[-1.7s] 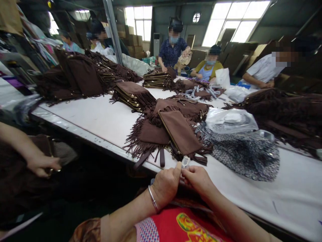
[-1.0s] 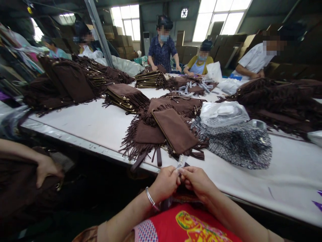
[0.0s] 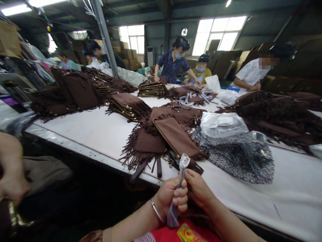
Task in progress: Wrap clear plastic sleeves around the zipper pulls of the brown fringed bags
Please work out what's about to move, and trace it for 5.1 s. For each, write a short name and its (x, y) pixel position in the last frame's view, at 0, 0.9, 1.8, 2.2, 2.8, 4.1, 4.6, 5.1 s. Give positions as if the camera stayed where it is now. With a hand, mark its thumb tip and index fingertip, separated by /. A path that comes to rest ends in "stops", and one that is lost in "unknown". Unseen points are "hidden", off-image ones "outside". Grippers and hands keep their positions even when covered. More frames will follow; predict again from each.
brown fringed bag with gold zipper: (176, 137) (176, 137) (176, 137) (181, 139) (182, 138) (179, 139) stops
long clear plastic strap sleeve: (178, 190) (188, 188) hidden hidden hidden hidden hidden (245, 202)
left hand: (183, 179)/(183, 187) (187, 205)/(186, 213) (185, 168)/(186, 160) (185, 164)/(186, 163) (196, 172)/(196, 172) unknown
right hand: (185, 171)/(183, 178) (186, 173)/(187, 181) (203, 173)/(201, 171) (191, 169)/(191, 176) (198, 163)/(194, 170) (197, 154)/(198, 159) (214, 125)/(212, 128) (217, 129)/(216, 131)

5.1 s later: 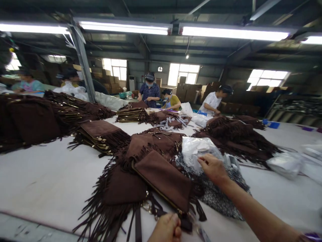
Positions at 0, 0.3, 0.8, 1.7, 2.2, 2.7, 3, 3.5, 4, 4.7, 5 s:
small clear plastic sleeve: (202, 160) (194, 223) (198, 240) outside outside outside outside outside outside outside outside
left hand: (181, 210)/(180, 225) (179, 210)/(183, 226) (197, 236)/(186, 231) (194, 220)/(190, 225) (195, 220)/(190, 231) (194, 220)/(189, 230) (192, 222)/(189, 227) (193, 223)/(189, 227) (192, 224)/(190, 230) (190, 241)/outside (184, 236)/outside
right hand: (200, 161)/(199, 162) (202, 215)/(201, 226) (214, 222)/(211, 228) outside outside outside outside outside outside (186, 229)/(186, 228) (187, 226)/(185, 227)

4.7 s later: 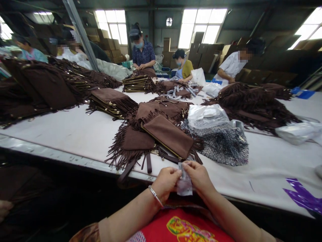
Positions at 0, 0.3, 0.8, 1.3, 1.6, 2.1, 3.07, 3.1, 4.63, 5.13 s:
small clear plastic sleeve: (184, 182) (180, 178) (178, 171) (177, 167) (177, 166) (176, 162) hidden hidden hidden hidden
left hand: (185, 169)/(182, 174) (180, 167)/(177, 174) (179, 159)/(179, 167) (182, 158)/(181, 165) (181, 158)/(179, 166) (179, 161)/(178, 168) (181, 160)/(179, 166) (182, 160)/(179, 167) unknown
right hand: (183, 164)/(182, 165) (183, 162)/(182, 163) (183, 156)/(182, 159) (188, 161)/(182, 155) (182, 160)/(179, 161) (181, 157)/(176, 157) (183, 165)/(175, 162) (184, 166)/(176, 162) (240, 132)/(236, 137) (245, 133)/(243, 136)

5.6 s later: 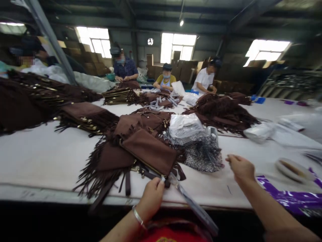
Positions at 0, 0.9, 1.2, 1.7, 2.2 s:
left hand: (164, 180)/(164, 188) (156, 188)/(160, 189) (157, 187)/(159, 191) (161, 183)/(160, 190) (158, 185)/(159, 194)
right hand: (226, 152)/(223, 156) (159, 178)/(165, 188) (160, 183)/(164, 192) (163, 185)/(160, 188) (161, 187)/(163, 194)

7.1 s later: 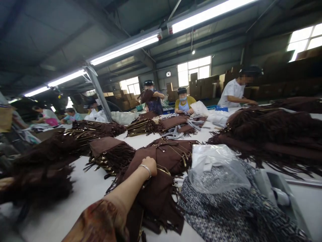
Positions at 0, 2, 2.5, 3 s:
brown fringed bag with gold zipper: hidden (82, 229) (127, 211) (120, 220)

